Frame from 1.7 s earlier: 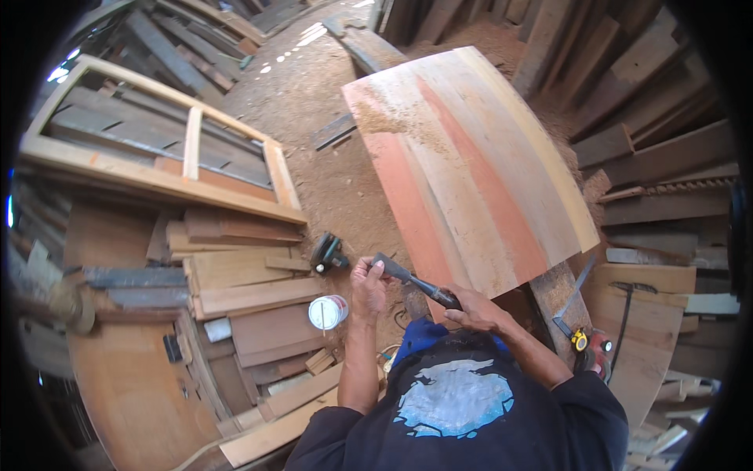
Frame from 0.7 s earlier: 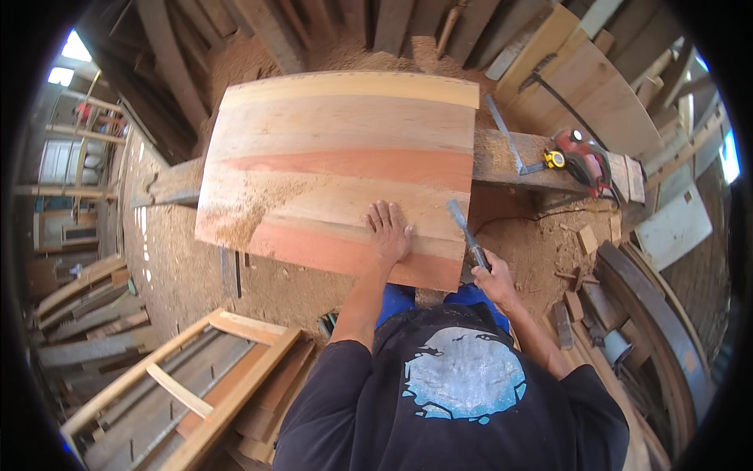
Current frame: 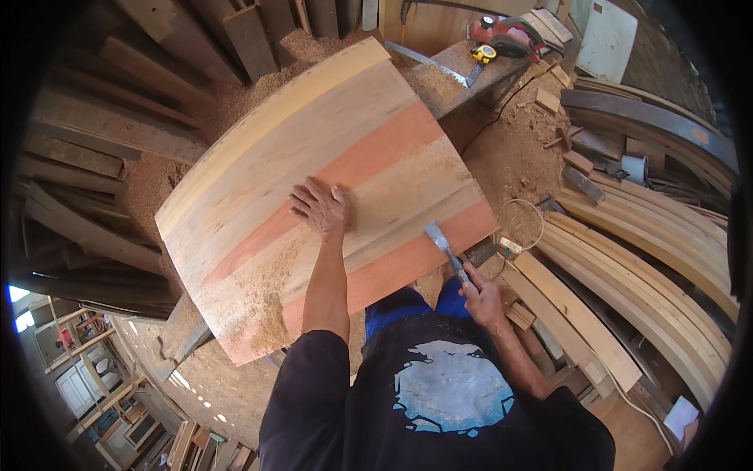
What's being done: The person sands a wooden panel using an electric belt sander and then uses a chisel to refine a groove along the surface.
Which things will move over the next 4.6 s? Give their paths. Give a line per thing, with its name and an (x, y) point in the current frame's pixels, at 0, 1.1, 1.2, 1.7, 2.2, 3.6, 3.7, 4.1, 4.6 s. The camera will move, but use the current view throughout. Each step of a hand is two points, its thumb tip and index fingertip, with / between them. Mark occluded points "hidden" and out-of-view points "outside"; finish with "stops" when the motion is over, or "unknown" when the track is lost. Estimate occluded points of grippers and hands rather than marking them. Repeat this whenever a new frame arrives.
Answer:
wide steel chisel with dark handle: (456, 265) (452, 251) (455, 255) (457, 261) (461, 246) (461, 229) (473, 250) (468, 236) (475, 226)
right hand: (465, 280)/(463, 262) (462, 280)/(464, 259) (466, 280)/(468, 260) (460, 275)/(467, 253) (470, 272)/(474, 254) (470, 246)/(474, 231) (474, 263)/(478, 248) (476, 257)/(479, 242) (485, 247)/(487, 232)

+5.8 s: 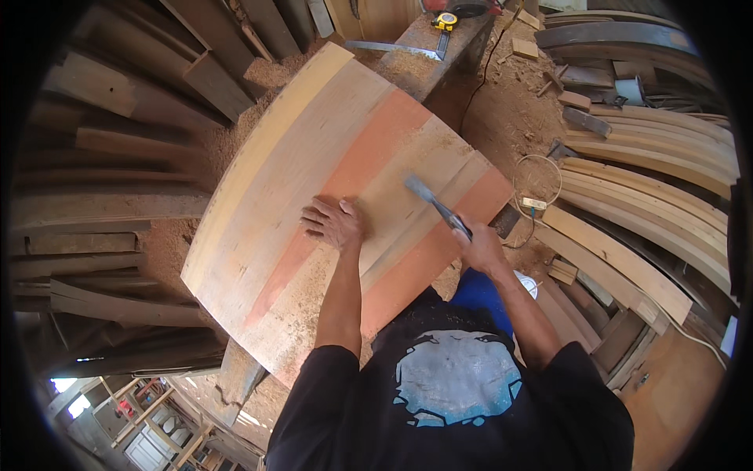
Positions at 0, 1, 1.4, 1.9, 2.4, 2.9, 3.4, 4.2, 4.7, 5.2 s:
wide steel chisel with dark handle: (447, 214) (465, 242) (438, 225) (466, 262) (428, 225) (461, 244) (447, 255) (428, 241) (449, 270) (421, 247)
right hand: (461, 239)/(462, 222) (475, 258)/(478, 245) (453, 247)/(456, 236) (472, 278)/(475, 266) (443, 248)/(447, 238) (477, 271)/(472, 247) (458, 279)/(460, 259) (442, 259)/(443, 242) (457, 285)/(459, 268) (437, 269)/(438, 253)

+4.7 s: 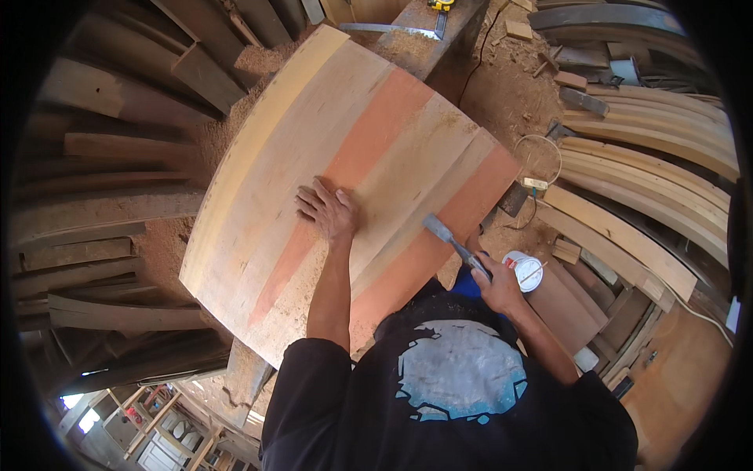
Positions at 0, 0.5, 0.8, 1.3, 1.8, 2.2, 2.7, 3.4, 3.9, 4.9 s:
wide steel chisel with dark handle: (464, 253) (434, 231) (453, 253) (459, 262) (449, 255) (449, 259) (464, 256) (445, 270) (438, 263) (439, 266)
right hand: (472, 268)/(473, 251) (451, 253)/(452, 236) (465, 270)/(468, 252) (465, 275)/(468, 267) (461, 277)/(465, 263) (459, 277)/(463, 269) (472, 276)/(474, 257) (461, 286)/(459, 262) (456, 287)/(457, 268) (452, 288)/(455, 270)

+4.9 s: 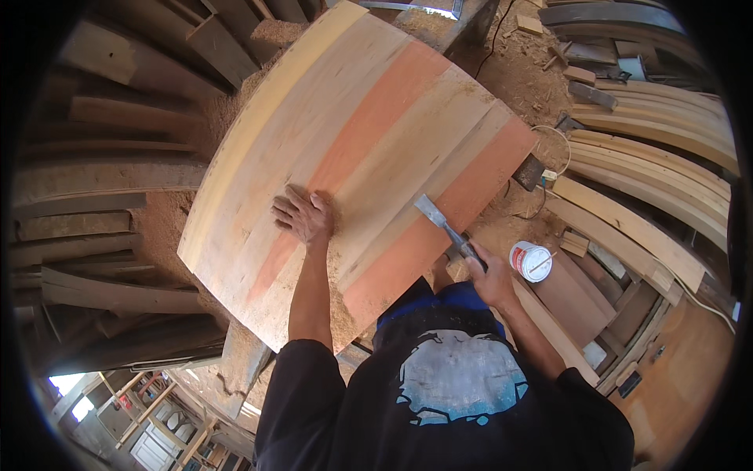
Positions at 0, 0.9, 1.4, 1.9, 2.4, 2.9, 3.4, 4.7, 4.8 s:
wide steel chisel with dark handle: (455, 238) (431, 204) (461, 245) (440, 232) (449, 252) (428, 239) (435, 256) (478, 221) (478, 224)
right hand: (469, 261)/(472, 244) (449, 231)/(450, 219) (472, 265)/(474, 250) (453, 254)/(454, 242) (463, 273)/(464, 262) (442, 261)/(443, 250) (443, 271)/(443, 262) (486, 245)/(485, 234) (486, 248)/(487, 235)

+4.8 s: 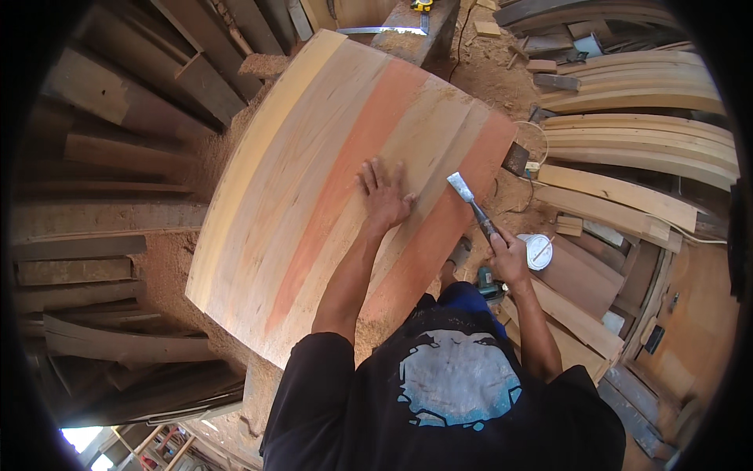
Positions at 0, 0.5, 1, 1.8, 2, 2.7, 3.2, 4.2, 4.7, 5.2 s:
wide steel chisel with dark handle: (480, 215) (475, 204) (493, 155) (523, 165) (510, 152) (492, 138) (490, 138) (476, 159) (470, 173) (460, 188)
left hand: (413, 196)/(396, 164) (417, 203)/(393, 176) (429, 174)/(389, 150) (542, 153)/(536, 140) (544, 152)/(536, 141) (510, 137)/(507, 120) (508, 136)/(506, 117) (499, 162)/(498, 141) (493, 177)/(490, 157) (481, 186)/(481, 169)
right hand: (492, 234)/(489, 225) (485, 222)/(485, 209) (507, 168)/(502, 161) (494, 162)/(493, 140) (484, 145)/(482, 129) (469, 132)/(472, 123) (469, 133)/(470, 127) (460, 151)/(458, 144) (454, 167)/(453, 159) (446, 179)/(447, 170)

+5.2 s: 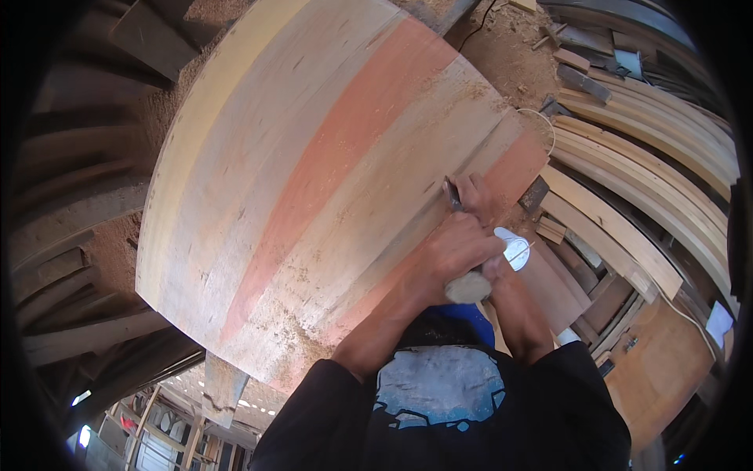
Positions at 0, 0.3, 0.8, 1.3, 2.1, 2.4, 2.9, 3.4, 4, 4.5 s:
wide steel chisel with dark handle: (460, 234) (444, 261) (441, 275) (540, 217) (457, 226) (433, 277) (419, 292) (424, 288) (413, 287) (398, 298)
left hand: (492, 263)/(502, 251) (480, 288)/(479, 269) (442, 296)/(430, 258) (396, 204)/(368, 168) (497, 254)/(503, 228) (460, 298)/(460, 283) (441, 317)/(437, 301) (442, 314)/(443, 305) (430, 322)/(428, 309) (423, 333)/(423, 318)
right hand: (443, 198)/(447, 189) (423, 223)/(426, 212) (419, 250)/(414, 233) (499, 197)/(494, 194) (442, 198)/(445, 185) (404, 244)/(406, 224) (403, 245)/(403, 237) (406, 250)/(406, 235) (405, 248)/(401, 235) (387, 299)/(391, 247)

